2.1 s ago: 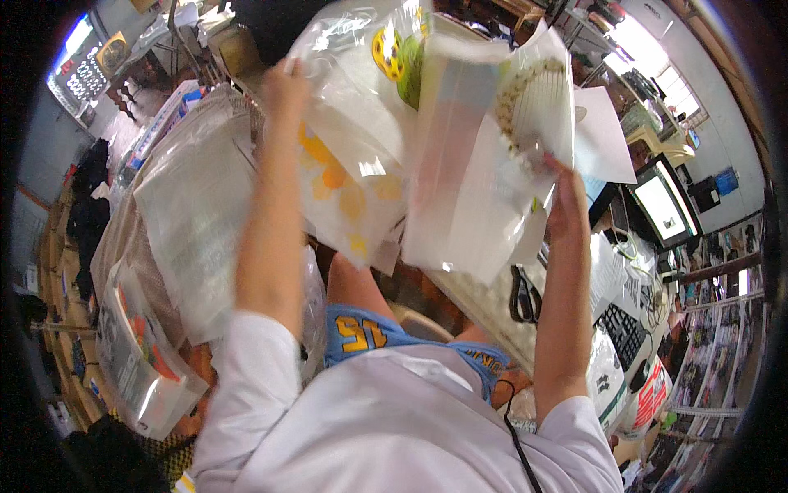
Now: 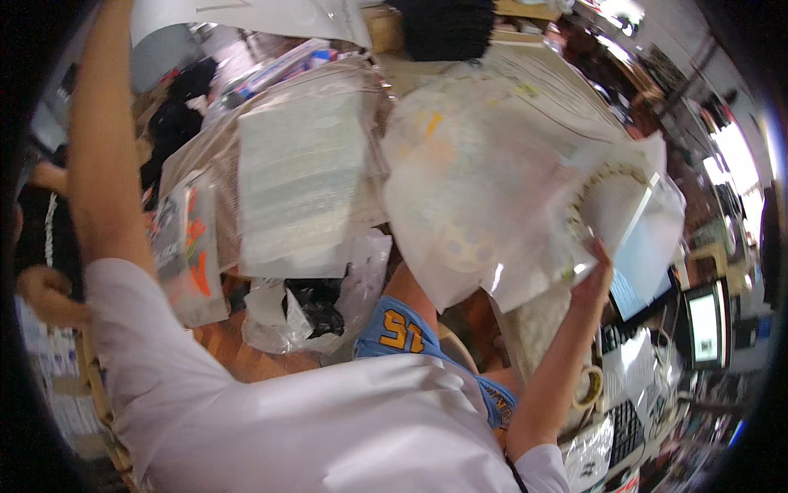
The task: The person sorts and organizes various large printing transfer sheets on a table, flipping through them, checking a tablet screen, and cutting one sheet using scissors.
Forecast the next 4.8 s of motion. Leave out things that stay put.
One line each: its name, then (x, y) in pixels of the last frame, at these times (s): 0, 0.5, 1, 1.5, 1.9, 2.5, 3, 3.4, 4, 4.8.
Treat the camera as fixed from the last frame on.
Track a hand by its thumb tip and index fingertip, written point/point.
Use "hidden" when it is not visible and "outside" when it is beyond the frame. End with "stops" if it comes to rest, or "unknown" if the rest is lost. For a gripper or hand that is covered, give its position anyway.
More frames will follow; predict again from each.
white lettering transfer sheet: hidden (275, 149) (306, 177) stops
dog print transfer sheet: (492, 197) (482, 202) (474, 201) (599, 65) (569, 98) (529, 140) stops
floral racket transfer sheet: hidden hidden hidden (617, 181) (529, 166) (471, 123) (453, 169) (434, 155) (432, 177) (417, 178)
floral shuttlecock transfer sheet: (603, 216) (601, 210) (592, 200) (656, 96) hidden hidden hidden hidden hidden hidden
right hand: (596, 238)/(591, 226) (597, 239)/(595, 228) (592, 231)/(590, 221) (654, 70)/(647, 65) (494, 70)/(500, 68) (485, 190)/(500, 159) (570, 271)/(578, 255) (570, 436)/(585, 417) (585, 323)/(600, 310) (558, 291)/(605, 269)

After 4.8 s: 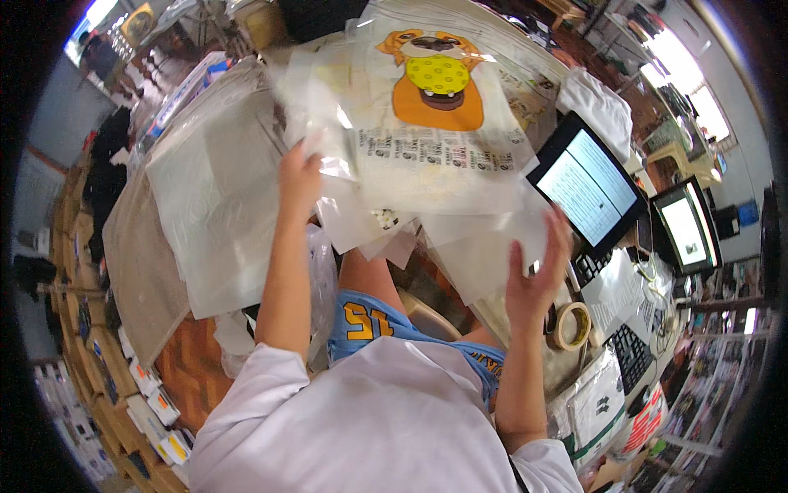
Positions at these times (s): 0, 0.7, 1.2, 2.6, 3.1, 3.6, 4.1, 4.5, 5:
dog print transfer sheet: (437, 89) (485, 109) (509, 116) (452, 83) (463, 80) (488, 93) (456, 94) (458, 97) (470, 98)
floral racket transfer sheet: (330, 160) hidden hidden (334, 132) (339, 159) (330, 159) stops
floral shuttlecock transfer sheet: hidden (538, 122) (550, 126) (325, 86) hidden hidden hidden hidden hidden
blue racket transfer sheet: hidden (393, 110) (423, 69) hidden hidden hidden hidden hidden hidden
left hand: (319, 158)/(320, 135) (383, 146)/(349, 129) (455, 129)/(455, 95) (298, 134)/(316, 127) (326, 145)/(288, 129) (392, 156)/(369, 132) (383, 153)/(349, 130) (397, 138)/(376, 114) (424, 139)/(414, 108)
right hand: (513, 242)/(560, 206) (492, 196)/(502, 183) (497, 197)/(510, 186) (390, 207)/(388, 169) (487, 166)/(507, 142) (533, 174)/(549, 156) (431, 197)/(424, 183) (434, 203)/(432, 193) (461, 178)/(492, 151)

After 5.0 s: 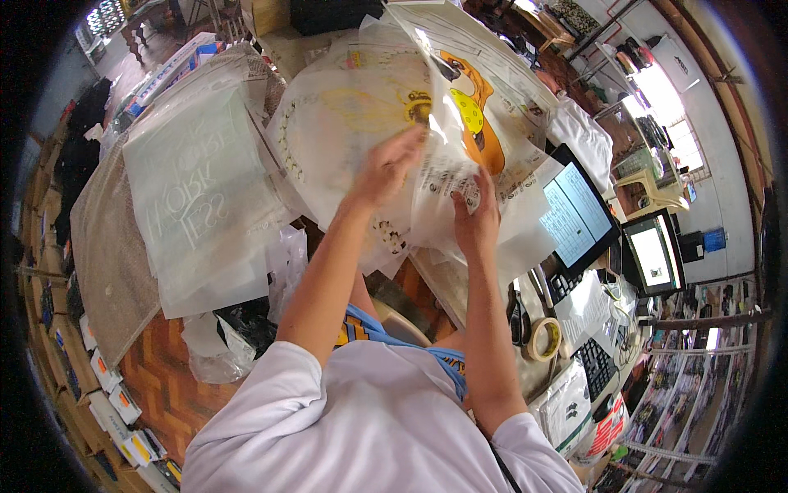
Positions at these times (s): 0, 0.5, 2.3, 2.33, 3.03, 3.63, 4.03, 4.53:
dog print transfer sheet: (465, 117) (448, 117) (512, 122) (519, 116) (472, 141) (443, 121) stops
floral racket transfer sheet: (332, 166) (332, 166) (332, 166) (332, 166) (307, 144) (190, 148) (367, 79) (408, 133)
bee print transfer sheet: (416, 111) (388, 91) (456, 91) (463, 90) (405, 128) (336, 155) hidden hidden
left hand: (418, 154)/(410, 121) (426, 139)/(420, 113) (475, 166)/(482, 141) (477, 170)/(484, 145) (333, 151)/(304, 124) (174, 154)/(155, 141) (319, 18)/outside (409, 106)/(405, 81)
right hand: (449, 195)/(479, 170) (416, 209)/(449, 176) (473, 170)/(473, 165) (478, 171)/(477, 165) (375, 177)/(397, 150) (370, 184)/(381, 151) (455, 443)/(454, 409) outside/(617, 485)

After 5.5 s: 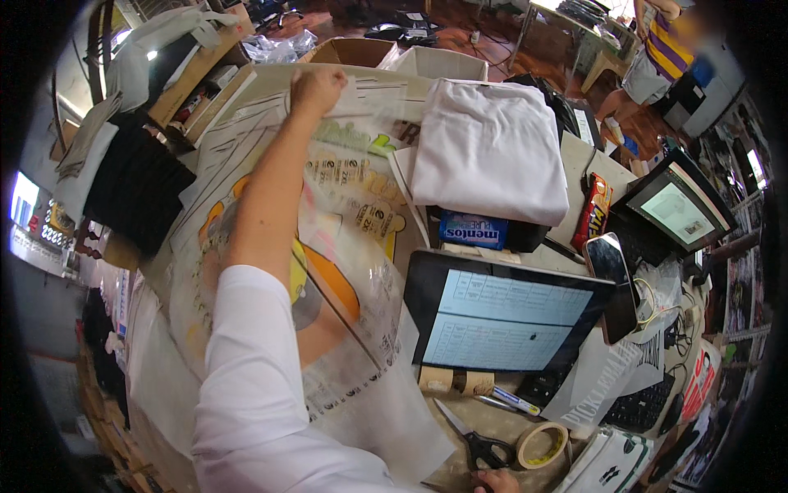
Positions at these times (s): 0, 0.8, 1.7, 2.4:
small white block-print transfer sheet: (339, 96) (177, 433) (80, 407) hidden
left hand: (345, 83)/(339, 82) (189, 472)/(186, 472) (92, 412)/(87, 407) (194, 405)/(184, 393)
right hand: (479, 487)/(481, 474) (495, 466)/(494, 456) (509, 457)/(512, 440) (524, 435)/(532, 420)

